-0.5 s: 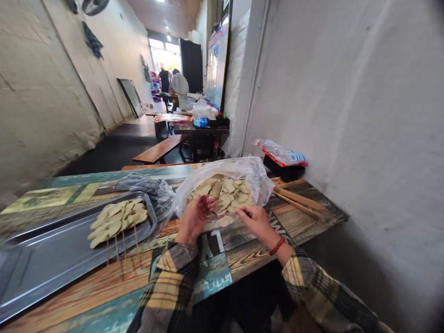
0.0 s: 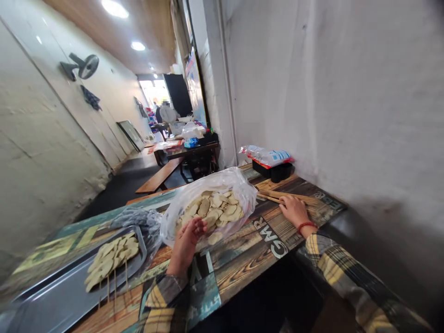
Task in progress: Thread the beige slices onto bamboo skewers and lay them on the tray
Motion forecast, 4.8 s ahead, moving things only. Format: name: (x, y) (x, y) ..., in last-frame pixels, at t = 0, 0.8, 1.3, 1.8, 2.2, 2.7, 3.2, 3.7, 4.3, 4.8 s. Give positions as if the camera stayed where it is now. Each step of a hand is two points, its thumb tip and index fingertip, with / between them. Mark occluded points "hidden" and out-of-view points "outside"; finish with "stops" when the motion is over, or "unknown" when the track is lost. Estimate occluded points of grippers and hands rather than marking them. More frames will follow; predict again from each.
bundle of bamboo skewers: (286, 199) (274, 211) (268, 219) (282, 186) (284, 209) (289, 213) stops
single bamboo skewer: hidden hidden hidden (220, 283) (218, 281) (223, 255) (232, 233) (228, 227) (220, 225) (216, 234)
left hand: (197, 220)/(202, 218) (255, 252)/(253, 257) (249, 268)/(250, 282) (218, 297)/(212, 311) (207, 304)/(203, 311) (212, 273)/(209, 276) (182, 229)/(186, 223) (186, 234)/(188, 230) (193, 224)/(192, 222) (193, 226)/(192, 224)
right hand: (282, 204)/(279, 202) (272, 213)/(272, 210) (263, 231)/(265, 223) (283, 202)/(278, 196) (287, 210)/(281, 208) (236, 250)/(225, 250) (215, 215)/(211, 214) (215, 217)/(212, 215) (211, 226)/(205, 225) (209, 233)/(204, 237)

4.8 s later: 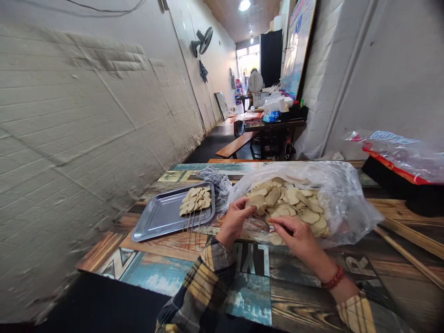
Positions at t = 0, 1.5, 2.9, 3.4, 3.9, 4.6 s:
single bamboo skewer: (281, 230) (277, 227) (269, 223) (271, 222) (272, 223) (265, 222)
left hand: (258, 208)/(256, 204) (261, 208)/(259, 206) (259, 206)/(255, 213) (259, 205)/(258, 210) (263, 209)/(261, 216) (256, 200)/(255, 207)
right hand: (274, 224)/(266, 224) (272, 225)/(263, 222) (271, 225)/(263, 222) (272, 224)/(265, 222) (271, 222)/(268, 226) (266, 225)/(263, 233)

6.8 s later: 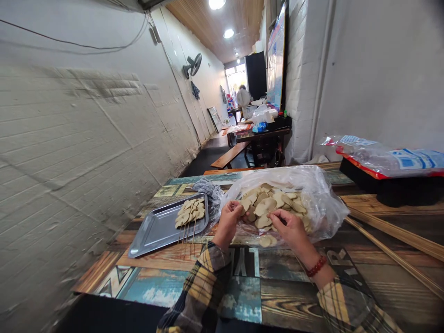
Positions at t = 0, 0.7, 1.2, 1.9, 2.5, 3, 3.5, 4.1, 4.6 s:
single bamboo skewer: (275, 219) (261, 231) stops
beige slice: (264, 221) (254, 224) (255, 224) (256, 222) stops
beige slice: (245, 203) (238, 204) (241, 204) (245, 209) (240, 208) (241, 211) (243, 210) (244, 210) (241, 213)
left hand: (246, 206)/(240, 206) (240, 207)/(239, 204) (241, 208)/(240, 205) (245, 211)/(245, 208) (240, 208)/(239, 210) (243, 210)/(241, 214) stops
right hand: (269, 215)/(266, 220) (260, 232)/(258, 236) (260, 231)/(258, 237) (261, 230)/(258, 235) stops

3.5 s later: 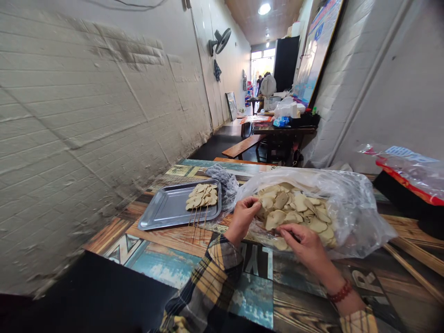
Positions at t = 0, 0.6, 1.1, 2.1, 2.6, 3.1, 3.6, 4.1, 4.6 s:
beige slice: (275, 219) (275, 220) (273, 218) (271, 217) (272, 218) (275, 217) (275, 216) (268, 213) (269, 214)
beige slice: (262, 204) (263, 205) (261, 207) (261, 214) (263, 216) (266, 217) (267, 214) (261, 207) (264, 206)

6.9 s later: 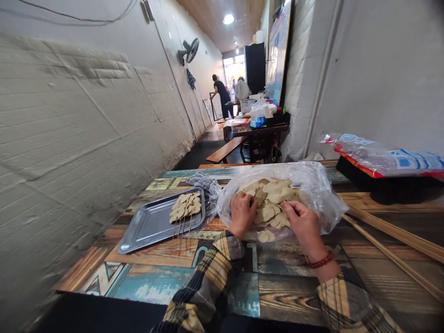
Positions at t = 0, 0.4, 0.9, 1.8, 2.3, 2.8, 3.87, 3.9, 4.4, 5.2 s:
single bamboo skewer: (284, 201) (285, 201) (284, 202) (261, 228) stops
beige slice: (277, 196) (277, 196) (276, 196) (253, 226) stops
beige slice: (271, 189) (271, 188) (270, 188) (246, 219) stops
beige slice: hidden (259, 197) (260, 196) (236, 199) (236, 199) (237, 199) (239, 200) (239, 200) (237, 204) (236, 205)
left hand: (254, 203)/(254, 201) (255, 198)/(257, 201) (257, 199)/(255, 199) (235, 200)/(231, 198) (235, 200)/(231, 199) (236, 200)/(234, 200) (241, 201)/(239, 199) (241, 201)/(239, 199) (237, 201)/(235, 202) (236, 202)/(235, 207)
right hand: (284, 202)/(280, 208) (284, 201)/(280, 206) (284, 201)/(280, 208) (262, 228)/(261, 235) (263, 227)/(261, 234) (262, 227)/(261, 234) (262, 226)/(261, 234) (262, 226)/(261, 234) (263, 226)/(260, 231) (265, 227)/(262, 230)

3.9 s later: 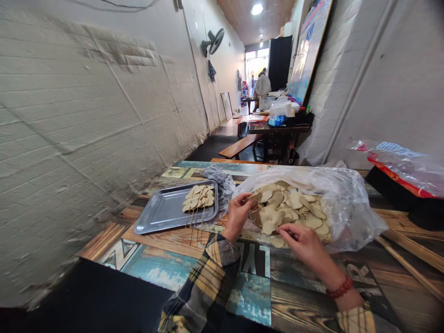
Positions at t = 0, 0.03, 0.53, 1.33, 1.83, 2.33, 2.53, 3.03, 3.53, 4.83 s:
beige slice: (256, 198) (256, 198) (254, 201) (253, 203) (254, 204) (254, 203) (253, 203) (252, 204) (252, 205) (256, 209)
left hand: (259, 199)/(255, 197) (259, 199)/(256, 197) (255, 199)/(251, 200) (254, 200)/(252, 205) (256, 201)/(255, 206) (255, 199)/(254, 203) (255, 200)/(253, 204) (253, 199)/(251, 203) (254, 199)/(252, 202) (254, 201)/(256, 203)

